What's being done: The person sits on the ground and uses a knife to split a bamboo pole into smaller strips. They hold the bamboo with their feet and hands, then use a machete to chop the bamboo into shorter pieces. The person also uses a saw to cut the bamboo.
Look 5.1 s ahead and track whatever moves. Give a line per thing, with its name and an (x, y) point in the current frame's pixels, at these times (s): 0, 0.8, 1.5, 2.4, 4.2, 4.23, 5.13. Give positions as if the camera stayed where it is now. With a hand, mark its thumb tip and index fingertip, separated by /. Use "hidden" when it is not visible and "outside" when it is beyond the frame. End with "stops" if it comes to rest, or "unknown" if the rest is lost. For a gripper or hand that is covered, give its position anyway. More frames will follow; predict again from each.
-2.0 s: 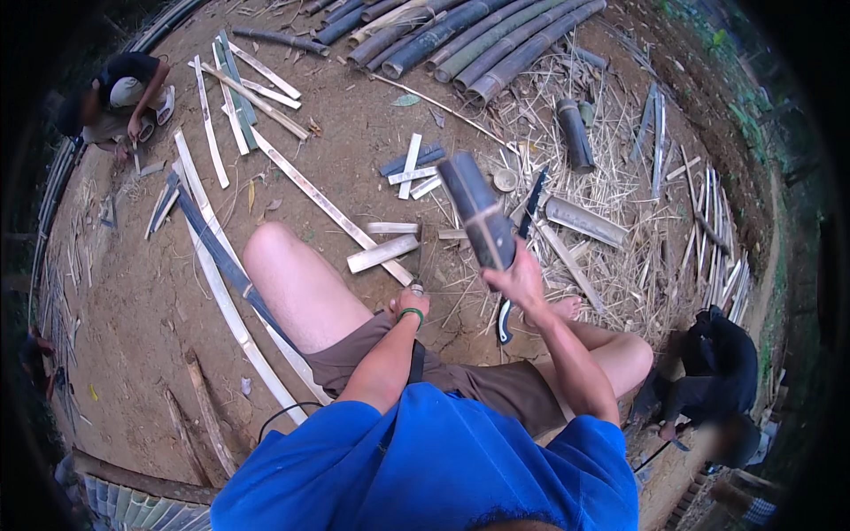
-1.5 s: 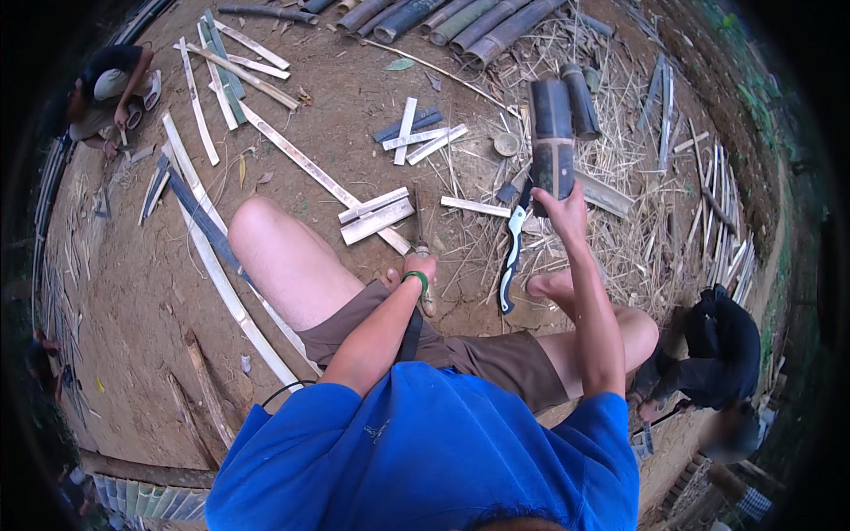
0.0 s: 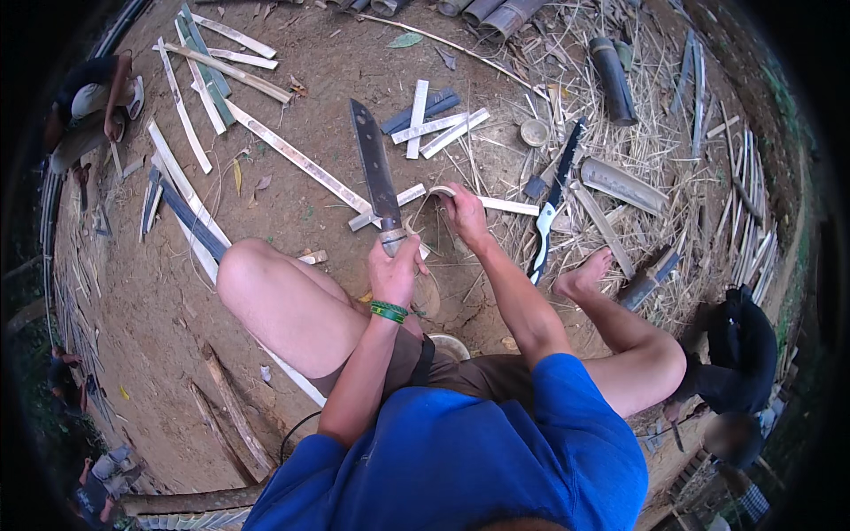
machete with wooden handle: (381, 192) (449, 208) (443, 204) (448, 201) (442, 209) (436, 211) (418, 214)
left hand: (415, 235)/(412, 240) (456, 253)/(440, 249) (452, 250)/(438, 245) (449, 256)/(436, 246) (445, 257)/(432, 244) (440, 257)/(428, 246) (425, 276)/(419, 268)
right hand: (442, 194)/(440, 185) (447, 194)/(447, 186) (447, 193)/(445, 184) (452, 194)/(447, 187) (450, 195)/(450, 187) (450, 195)/(452, 186) (622, 277)/(641, 300)

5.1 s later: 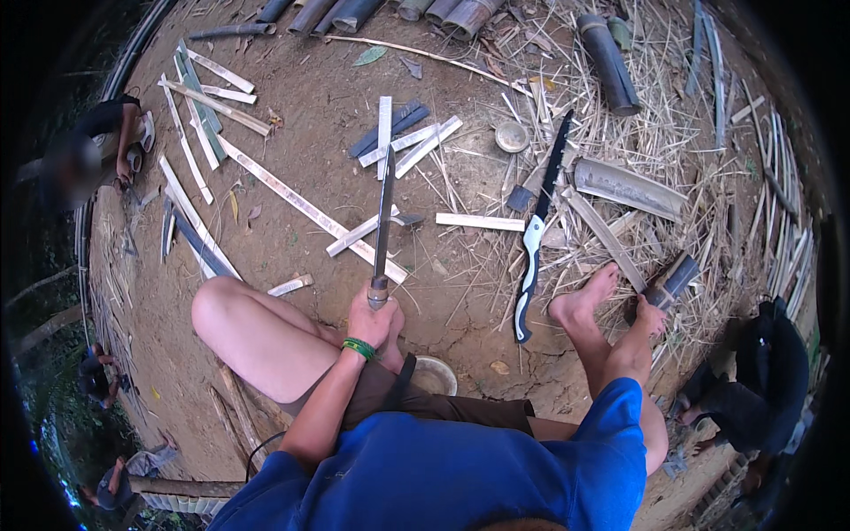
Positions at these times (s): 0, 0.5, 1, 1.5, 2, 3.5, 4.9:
thick dark bamboo tube: (668, 284) (597, 158) (162, 161) (117, 243) (239, 187) (685, 272) (685, 272)
machete with wooden handle: (384, 239) (408, 234) (423, 226) (405, 233) (404, 230) hidden (631, 290)
short pale bamboo slat: (361, 231) (361, 231) (361, 231) (361, 231) (361, 231) (361, 231) (383, 216)
left hand: (391, 303)/(387, 294) (417, 287)/(407, 273) (423, 284)/(411, 273) (412, 283)/(402, 272) (410, 277)/(399, 271) (426, 246)/(445, 257) (369, 235)/(359, 215)
right hand: (638, 292)/(661, 318) (597, 208)/(636, 179) (365, 220)/(416, 17) (319, 266)/(244, 30) (386, 241)/(376, 125) (440, 253)/(444, 251) (651, 303)/(613, 310)

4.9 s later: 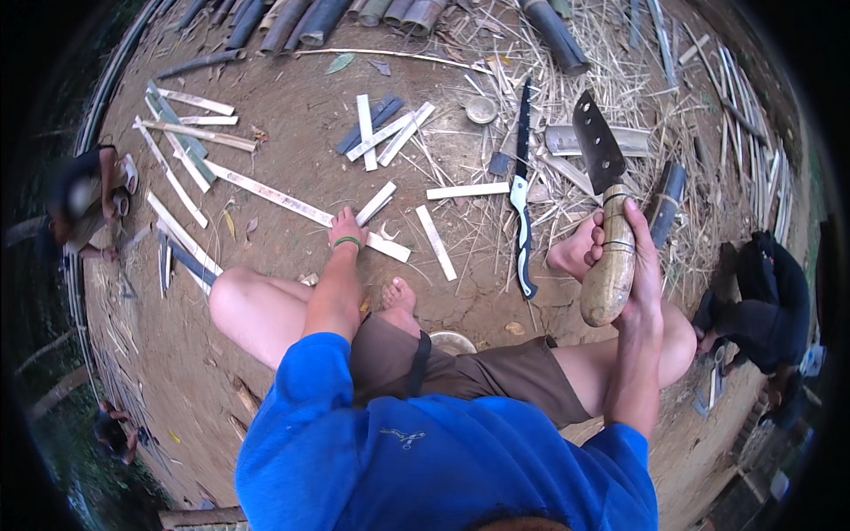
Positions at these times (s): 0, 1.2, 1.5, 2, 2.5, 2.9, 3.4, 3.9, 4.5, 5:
machete with wooden handle: (611, 192) (625, 174) (623, 173) (606, 166) (570, 150) (560, 160) (534, 156) (564, 146) (600, 151) (560, 128)
bunch of dark and pale bamboo slats: (467, 191) (458, 206) (447, 219) (440, 251) (322, 134) (246, 242) (158, 273) stops
left hand: (363, 229)/(350, 212) (444, 204)/(451, 194) (433, 215)/(441, 209) (435, 245)/(441, 239) (307, 170)/(298, 161) (230, 245)/(238, 244) (140, 255)/(157, 261) (326, 93)/(307, 81) (404, 158)/(387, 144) (400, 158)/(394, 147)
right hand: (632, 199)/(601, 215) (650, 190)/(615, 199) (649, 191)/(614, 202) (635, 180)/(601, 195) (603, 157)/(572, 178) (576, 154)/(558, 177) (549, 148)/(535, 173) (598, 151)/(564, 173) (646, 177)/(601, 192) (604, 139)/(567, 161)

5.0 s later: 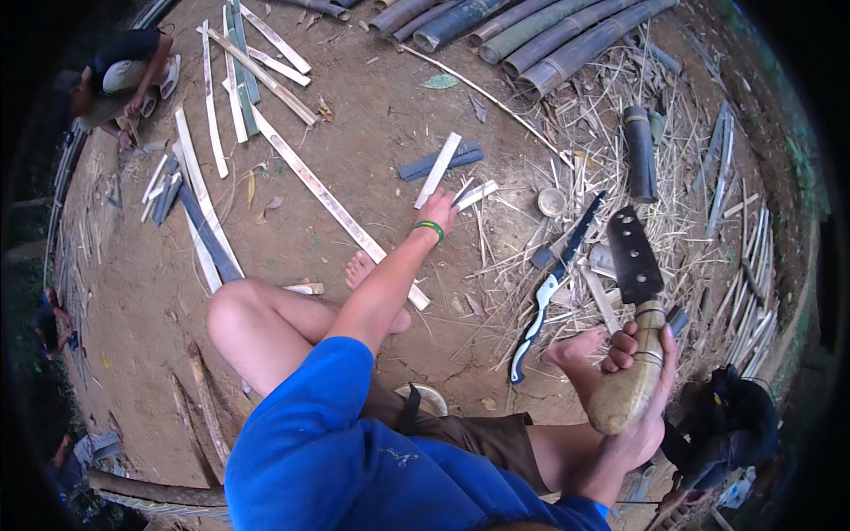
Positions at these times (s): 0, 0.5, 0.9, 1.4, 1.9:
machete with wooden handle: (644, 299) (642, 298) (612, 281) (620, 294) (631, 308)
bunch of short pale bamboo slats: (470, 195) (465, 184) (290, 195) (155, 191) (155, 191)
left hand: (454, 210)/(452, 196) (443, 206)/(438, 190) (302, 191)/(302, 198) (260, 147)/(246, 161) (446, 208)/(426, 195)
right hand: (671, 325)/(636, 328) (661, 313)/(630, 316) (646, 293)/(619, 302) (647, 300)/(619, 307) (653, 331)/(621, 335)

